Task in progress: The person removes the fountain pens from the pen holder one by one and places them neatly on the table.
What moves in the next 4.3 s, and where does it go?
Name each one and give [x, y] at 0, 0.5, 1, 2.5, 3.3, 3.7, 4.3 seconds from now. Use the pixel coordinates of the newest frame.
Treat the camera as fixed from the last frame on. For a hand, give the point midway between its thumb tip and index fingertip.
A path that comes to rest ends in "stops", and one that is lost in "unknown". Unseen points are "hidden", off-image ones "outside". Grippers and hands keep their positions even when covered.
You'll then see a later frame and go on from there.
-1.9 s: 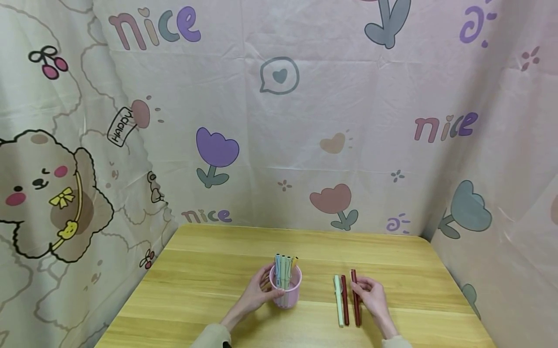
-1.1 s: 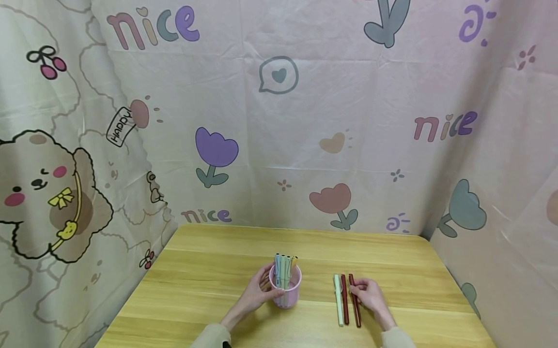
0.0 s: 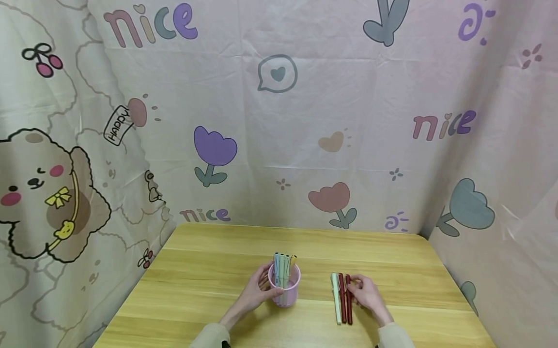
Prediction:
dark red fountain pen: [350, 299] [349, 300] [347, 300] [353, 309] stops
right hand: [346, 287] [345, 285] [345, 285] [341, 273] [326, 269] [313, 268] [300, 269]

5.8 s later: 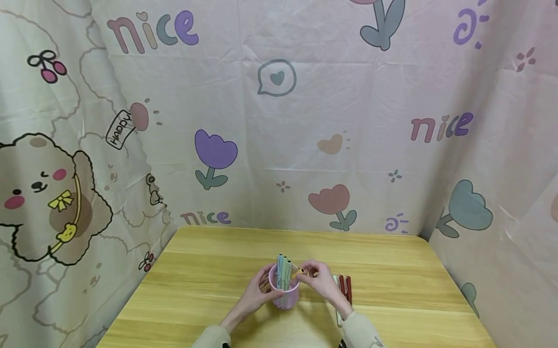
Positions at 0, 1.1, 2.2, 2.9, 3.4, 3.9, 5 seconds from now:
yellow fountain pen: [296, 276] [300, 275] [313, 264] [326, 264] [339, 266] [353, 281] [359, 296]
right hand: [292, 278] [300, 267] [317, 260] [328, 261] [340, 262] [350, 266] [354, 281]

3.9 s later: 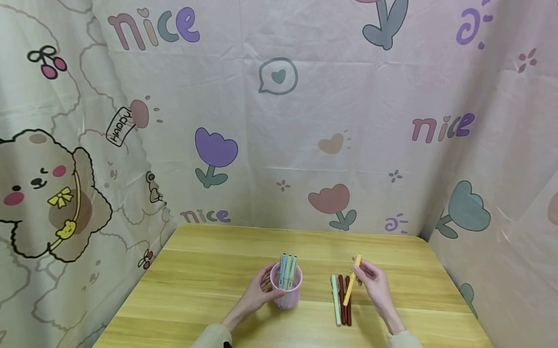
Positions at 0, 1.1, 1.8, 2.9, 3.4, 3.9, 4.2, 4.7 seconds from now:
yellow fountain pen: [352, 280] [357, 296] [359, 299] stops
right hand: [350, 266] [354, 281] [353, 285] stops

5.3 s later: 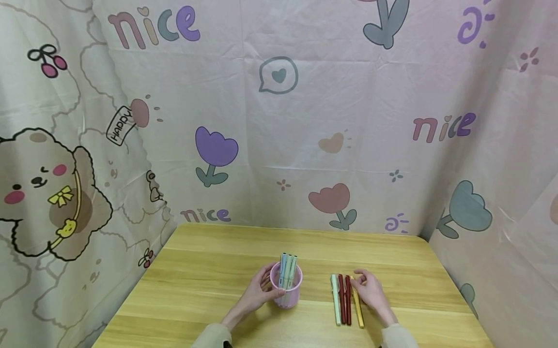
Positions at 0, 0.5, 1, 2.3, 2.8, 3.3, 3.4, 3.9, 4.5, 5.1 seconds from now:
right hand: [349, 280] [340, 273] [321, 272] [291, 268] [288, 269] [288, 268] [288, 269] [290, 271] [292, 272] [301, 263]

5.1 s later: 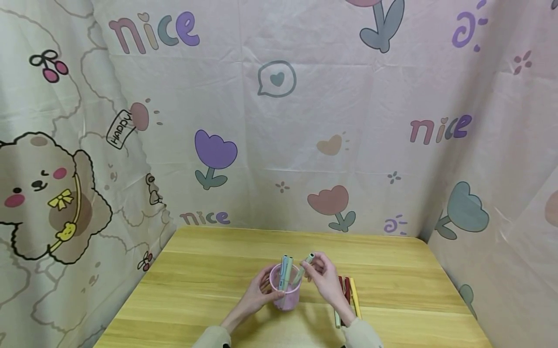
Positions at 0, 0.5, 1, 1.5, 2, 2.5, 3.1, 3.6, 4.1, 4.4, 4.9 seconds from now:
mint green fountain pen: [301, 273] [309, 265] [322, 258] [341, 259] [359, 270] [365, 281] [366, 291] [365, 295] [365, 299] stops
right hand: [300, 265] [311, 260] [323, 257] [342, 253] [356, 255] [359, 267] [359, 278] [357, 284] [356, 289] [357, 291] [357, 293]

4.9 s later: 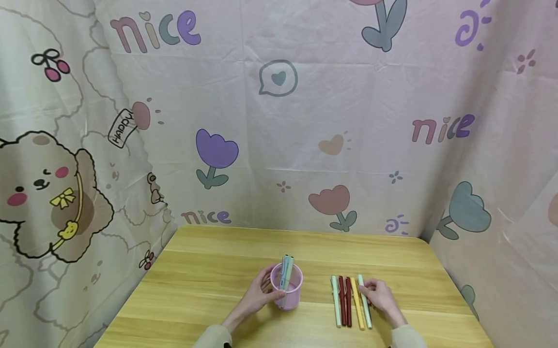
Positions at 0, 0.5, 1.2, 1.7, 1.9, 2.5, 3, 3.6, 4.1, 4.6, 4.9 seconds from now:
right hand: [357, 293] [357, 293] [358, 293] [357, 292] [358, 292] [358, 289] [338, 277] [301, 271] [289, 265] stops

